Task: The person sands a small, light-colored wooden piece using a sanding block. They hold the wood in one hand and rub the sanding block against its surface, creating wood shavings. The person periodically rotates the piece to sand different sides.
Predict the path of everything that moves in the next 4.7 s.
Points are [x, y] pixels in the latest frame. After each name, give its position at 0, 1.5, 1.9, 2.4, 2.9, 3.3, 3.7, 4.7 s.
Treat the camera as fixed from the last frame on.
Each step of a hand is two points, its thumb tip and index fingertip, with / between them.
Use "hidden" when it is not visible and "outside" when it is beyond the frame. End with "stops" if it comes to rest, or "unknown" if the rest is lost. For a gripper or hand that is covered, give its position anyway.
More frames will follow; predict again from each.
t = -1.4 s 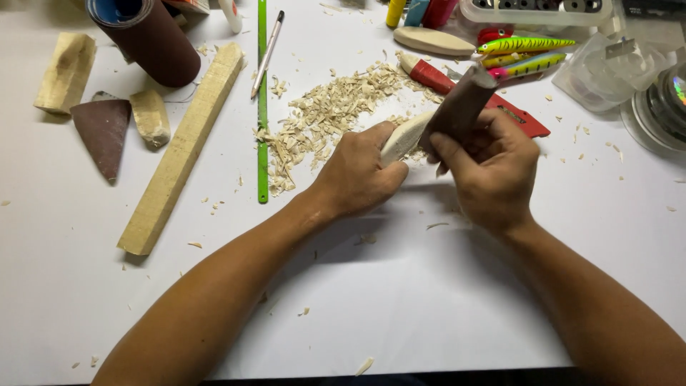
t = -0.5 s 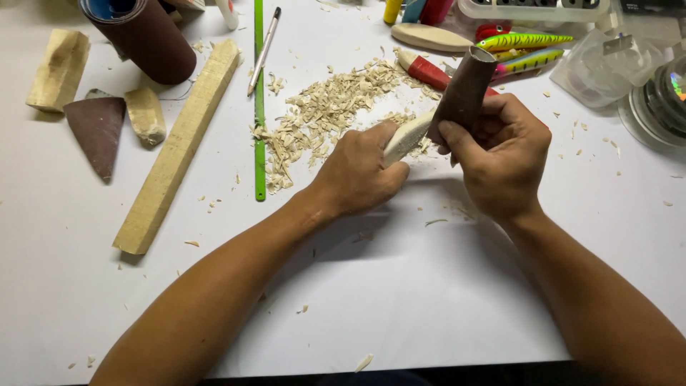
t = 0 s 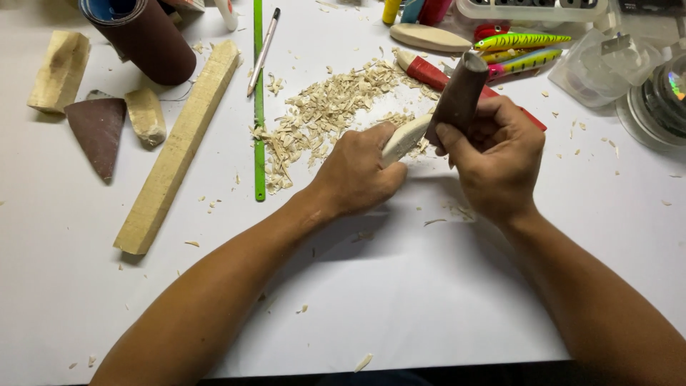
small carved pale wooden lure body: [407, 136] [408, 137] [401, 141] [406, 140] [409, 142] [396, 151] [407, 143] [395, 150]
folded brown sandpaper piece: [458, 100] [459, 96] [437, 116] [449, 103] [458, 95] [421, 125] [446, 100] [412, 130]
right hand: [438, 127]/[456, 116] [440, 120]/[454, 118] [420, 143]/[433, 140] [429, 131]/[442, 128] [437, 120]/[447, 119] [413, 151]/[425, 153] [444, 128]/[444, 124] [413, 151]/[415, 148]

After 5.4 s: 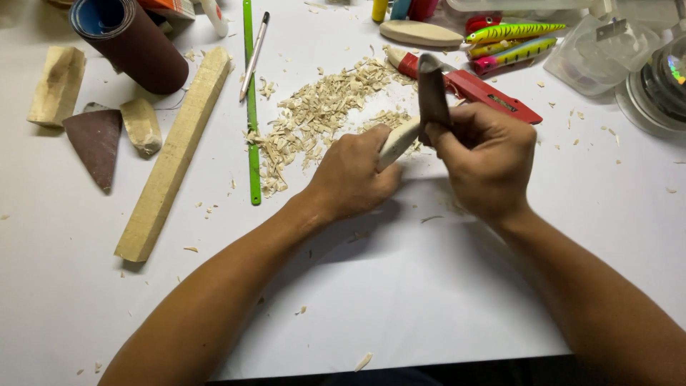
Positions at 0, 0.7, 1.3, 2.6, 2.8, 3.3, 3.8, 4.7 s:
small carved pale wooden lure body: [401, 139] [387, 150] [397, 142] [384, 151] [393, 141] [395, 139] [394, 138] [383, 140]
folded brown sandpaper piece: [433, 99] [402, 124] [421, 102] [396, 129] [420, 103] [426, 97] [432, 91] [400, 126]
right hand: [432, 125]/[430, 119] [403, 145]/[405, 142] [420, 127]/[421, 123] [394, 147]/[400, 149] [421, 128]/[422, 128] [425, 120]/[428, 121] [428, 116]/[428, 113] [404, 135]/[408, 140]

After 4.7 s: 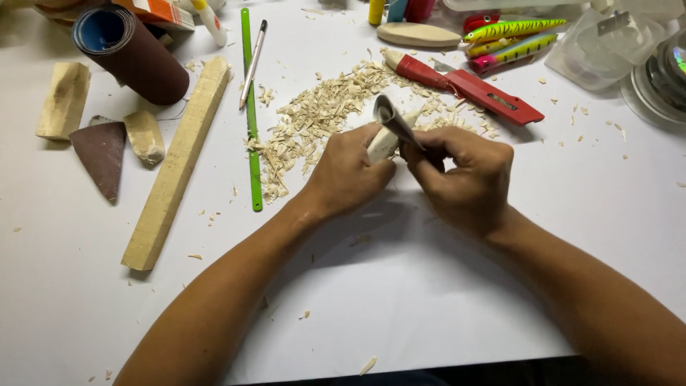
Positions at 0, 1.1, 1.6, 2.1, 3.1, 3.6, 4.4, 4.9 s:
folded brown sandpaper piece: [401, 128] [419, 110] [414, 117] [400, 132] [405, 130] [396, 135] [420, 117] [413, 124]
right hand: [406, 137]/[410, 142] [417, 128]/[423, 131] [413, 136]/[417, 138] [398, 148]/[402, 152] [404, 146]/[407, 149] [401, 153]/[400, 153] [410, 136]/[410, 136] [406, 145]/[404, 144]

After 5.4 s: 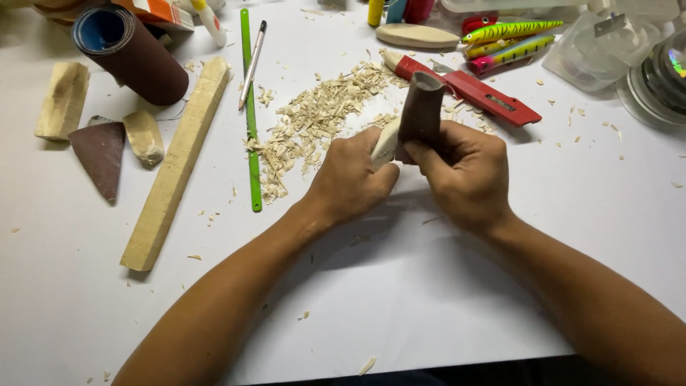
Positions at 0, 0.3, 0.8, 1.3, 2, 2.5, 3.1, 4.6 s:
small carved pale wooden lure body: [388, 140] [393, 145] [397, 145] [400, 142] [400, 141] [384, 152] [385, 143] [440, 113]
folded brown sandpaper piece: [420, 116] [421, 113] [427, 106] [433, 100] [431, 101] [403, 130] [416, 116] [385, 114]
left hand: [389, 165]/[384, 164] [388, 169]/[385, 169] [384, 171]/[389, 165] [382, 174]/[387, 163] [382, 170]/[383, 163] [384, 163]/[383, 164] [382, 160]/[380, 164] [363, 154]/[374, 104]
right hand: [412, 142]/[407, 140] [415, 138]/[411, 138] [421, 135]/[413, 133] [431, 128]/[424, 134] [432, 123]/[425, 128] [401, 148]/[400, 154] [406, 143]/[412, 129] [454, 92]/[468, 69]

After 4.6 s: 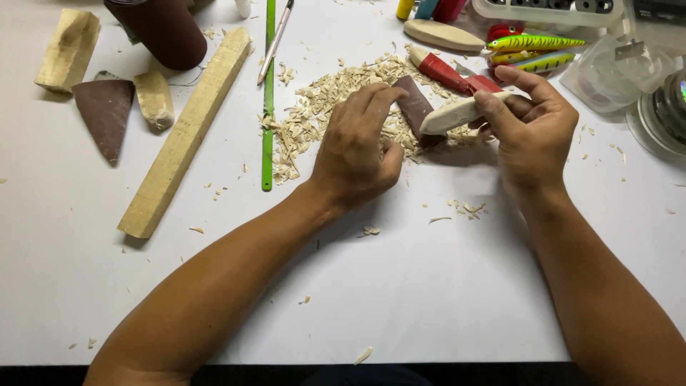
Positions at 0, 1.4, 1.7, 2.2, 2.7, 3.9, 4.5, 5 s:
small carved pale wooden lure body: [461, 113] [414, 119] [407, 117] [419, 120] [419, 109] [431, 126] [442, 134] [420, 112]
left hand: [382, 144]/[401, 94] [398, 134]/[407, 104] [409, 134]/[403, 102] [400, 104]/[402, 103] [404, 118]/[401, 99] [416, 140]/[417, 108] [422, 147]/[420, 118] [411, 132]/[403, 107]
right hand: [480, 93]/[495, 72] [431, 149]/[479, 76] [426, 160]/[478, 77] [428, 137]/[441, 108] [424, 149]/[445, 149] [432, 140]/[455, 102] [454, 110]/[469, 78] [423, 150]/[497, 67]

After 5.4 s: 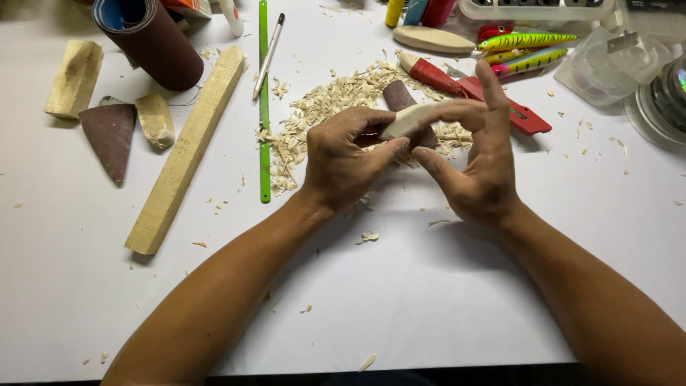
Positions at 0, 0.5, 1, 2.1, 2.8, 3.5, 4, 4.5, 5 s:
small carved pale wooden lure body: [409, 121] [419, 129] [421, 129] [401, 117] [385, 117] [412, 140] [406, 129] [391, 134] [375, 104]
folded brown sandpaper piece: [404, 104] [404, 104] [404, 104] [404, 104] [404, 104] [404, 104] [404, 104] [404, 104] [416, 121]
left hand: [402, 139]/[393, 118] [413, 146]/[402, 124] [411, 148]/[401, 123] [403, 136]/[389, 106] [392, 123]/[383, 105] [426, 151]/[424, 117] [411, 142]/[399, 104] [372, 106]/[364, 86] [370, 104]/[385, 82]
right hand: [416, 148]/[486, 64] [417, 148]/[474, 66] [409, 154]/[517, 59] [404, 155]/[402, 96] [400, 177]/[394, 118] [415, 150]/[417, 118] [424, 138]/[420, 113] [400, 161]/[407, 129] [411, 141]/[415, 115]

